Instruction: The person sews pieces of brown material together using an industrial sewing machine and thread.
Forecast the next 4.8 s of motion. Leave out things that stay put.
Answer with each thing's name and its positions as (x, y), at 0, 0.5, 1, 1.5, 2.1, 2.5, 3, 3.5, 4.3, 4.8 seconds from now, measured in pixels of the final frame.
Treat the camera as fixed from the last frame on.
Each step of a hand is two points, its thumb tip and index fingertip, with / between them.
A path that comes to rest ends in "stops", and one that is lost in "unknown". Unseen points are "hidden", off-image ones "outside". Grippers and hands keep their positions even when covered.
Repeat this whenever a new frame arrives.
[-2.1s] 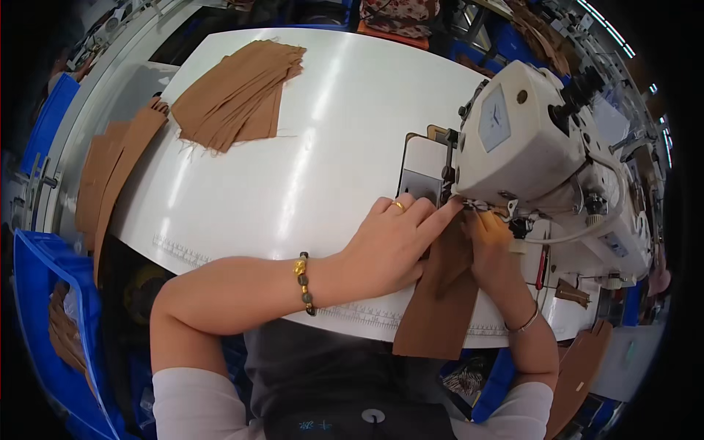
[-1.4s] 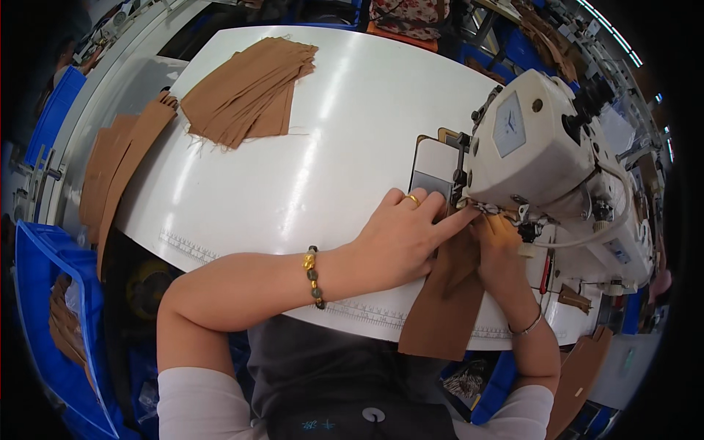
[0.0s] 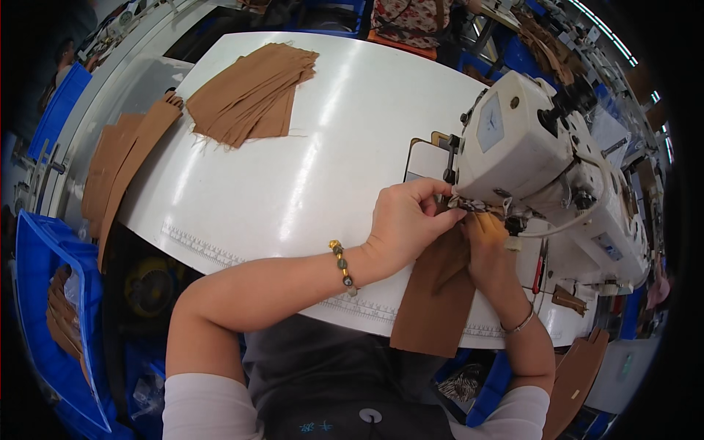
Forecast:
left hand: (453, 210)/(447, 203) (449, 197)/(449, 194) (461, 203)/(455, 194) (452, 202)/(445, 198) (461, 197)/(458, 192) (453, 207)/(449, 208) (450, 202)/(446, 197) (452, 200)/(457, 196) (459, 197)/(459, 194) (450, 203)/(452, 202)

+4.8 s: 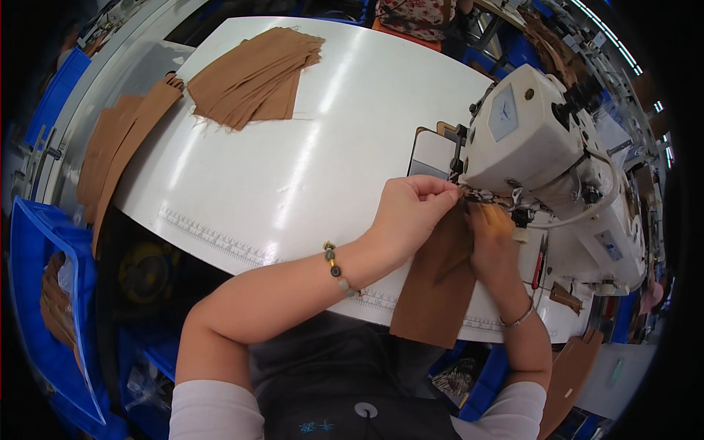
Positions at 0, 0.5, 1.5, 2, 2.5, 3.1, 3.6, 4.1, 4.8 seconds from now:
brown fabric lining strip: (438, 277) (438, 278) (437, 275) (439, 277) (436, 269) (445, 264) (444, 264) (431, 268) (433, 281)
brown zipper with gold teeth: (452, 261) (452, 261) (452, 260) (453, 262) (453, 257) (462, 249) (461, 249) (448, 254) (441, 264)
left hand: (455, 193)/(457, 193) (458, 195)/(461, 187) (460, 190)/(462, 185) (460, 189)/(460, 185) (391, 217)/(402, 210) (193, 260)/(233, 267) (187, 255)/(236, 256) (359, 288)/(373, 266) (397, 243)/(424, 228)
right hand: (470, 216)/(470, 201) (469, 216)/(470, 203) (467, 216)/(469, 201) (469, 216)/(469, 201) (467, 215)/(468, 200) (474, 212)/(470, 189) (474, 213)/(471, 191) (463, 215)/(461, 206) (449, 242)/(445, 217)

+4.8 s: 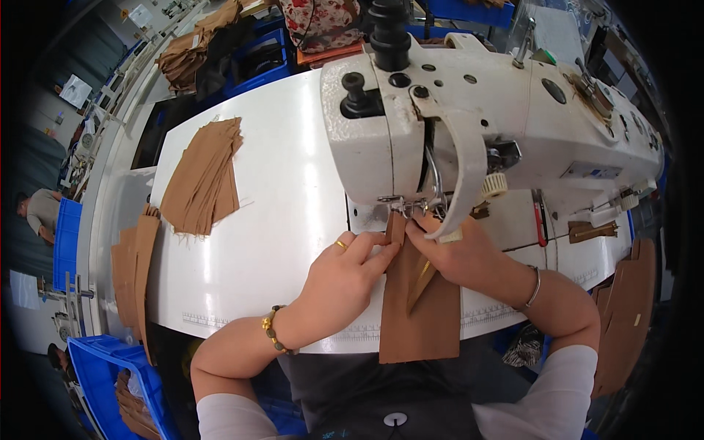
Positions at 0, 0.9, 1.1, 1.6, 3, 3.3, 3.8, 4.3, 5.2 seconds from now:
brown fabric lining strip: (421, 291) (427, 294) (428, 293) (434, 283) (444, 261) (445, 262) (445, 263) (435, 273) (432, 285)
brown zipper with gold teeth: (425, 271) (423, 273) (423, 272) (425, 262) (443, 245) (443, 245) (443, 247) (433, 254) (429, 285)
left hand: (372, 271)/(390, 247) (391, 271)/(395, 231) (393, 270)/(397, 233) (395, 262)/(390, 220) (210, 372)/(185, 347) (207, 361)/(217, 364) (220, 361)/(208, 347) (303, 348)/(302, 327) (399, 290)/(396, 257)
right hand: (426, 245)/(409, 225) (421, 242)/(406, 222) (423, 243)/(405, 224) (422, 233)/(401, 213) (446, 204)/(417, 191) (448, 204)/(417, 191) (448, 204)/(416, 191) (435, 221)/(410, 204) (428, 267)/(407, 247)

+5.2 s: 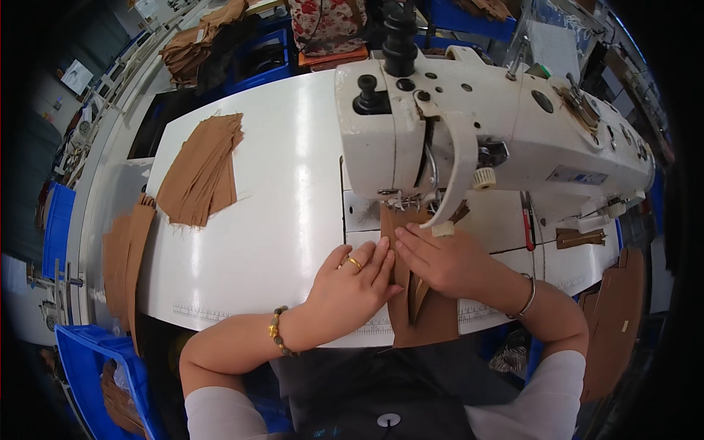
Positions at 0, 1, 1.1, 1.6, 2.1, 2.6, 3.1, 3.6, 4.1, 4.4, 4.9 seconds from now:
brown zipper with gold teeth: (420, 284) (446, 283) (448, 282) (409, 268) (407, 277) stops
left hand: (390, 288)/(389, 255) (396, 279)/(393, 232) (397, 279)/(395, 231) (387, 282)/(388, 246) (387, 283)/(389, 234) stops
right hand: (419, 266)/(399, 246) (447, 289)/(435, 271) (458, 276)/(448, 262) (414, 267)/(398, 250) (413, 273)/(401, 258) (414, 264)/(417, 226) (419, 260)/(409, 229) (419, 260)/(397, 235) (424, 261)/(411, 244) (423, 260)/(410, 240) (426, 270)/(410, 246)

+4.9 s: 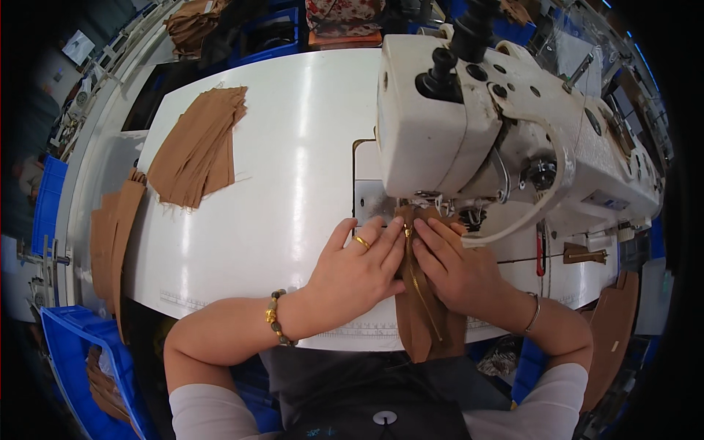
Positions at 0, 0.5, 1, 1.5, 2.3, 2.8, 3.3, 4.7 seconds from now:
brown fabric lining strip: (427, 288) (426, 287) (427, 279) (435, 282) (435, 276) (432, 274) (430, 273) (430, 283)
brown zipper with gold teeth: (414, 277) (412, 274) (418, 268) (416, 275) (405, 273) (404, 266) (406, 271) (407, 272)
left hand: (391, 287)/(403, 233) (394, 284)/(398, 229) (393, 272)/(405, 217) (397, 273)/(416, 239) (385, 295)/(406, 269) (392, 287)/(402, 267) (389, 322)/(405, 295) (384, 323)/(408, 302)
right hand: (433, 272)/(420, 246) (430, 272)/(418, 237) (434, 259)/(420, 226) (449, 265)/(454, 239) (477, 310)/(470, 298) (416, 348)/(407, 334) (406, 352)/(398, 341) (409, 283)/(410, 243)

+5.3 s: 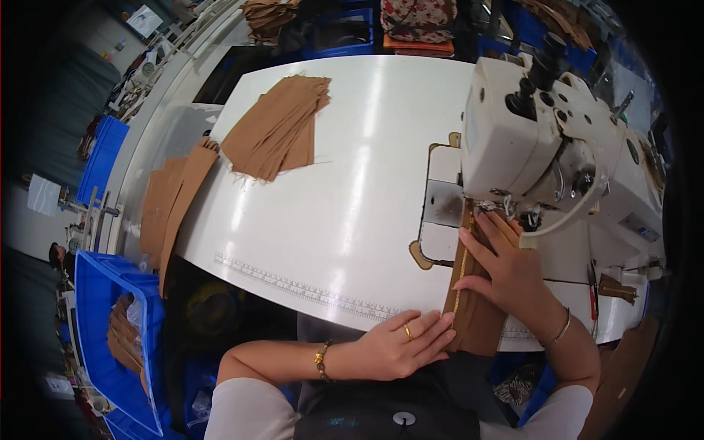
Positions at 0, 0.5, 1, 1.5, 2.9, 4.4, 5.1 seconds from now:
large brown panel with slot: (185, 198) (185, 198) (167, 204) (255, 256) (436, 313) (432, 273) (429, 269)
left hand: (439, 349)/(449, 329) (219, 235)/(196, 208) (155, 213)/(162, 221) (264, 278)/(265, 221) (451, 263)/(462, 225) (445, 229)/(448, 195) (445, 257)/(457, 223)
right hand: (454, 288)/(465, 232) (459, 293)/(467, 228) (456, 290)/(469, 227) (452, 289)/(466, 230) (462, 285)/(464, 245) stops

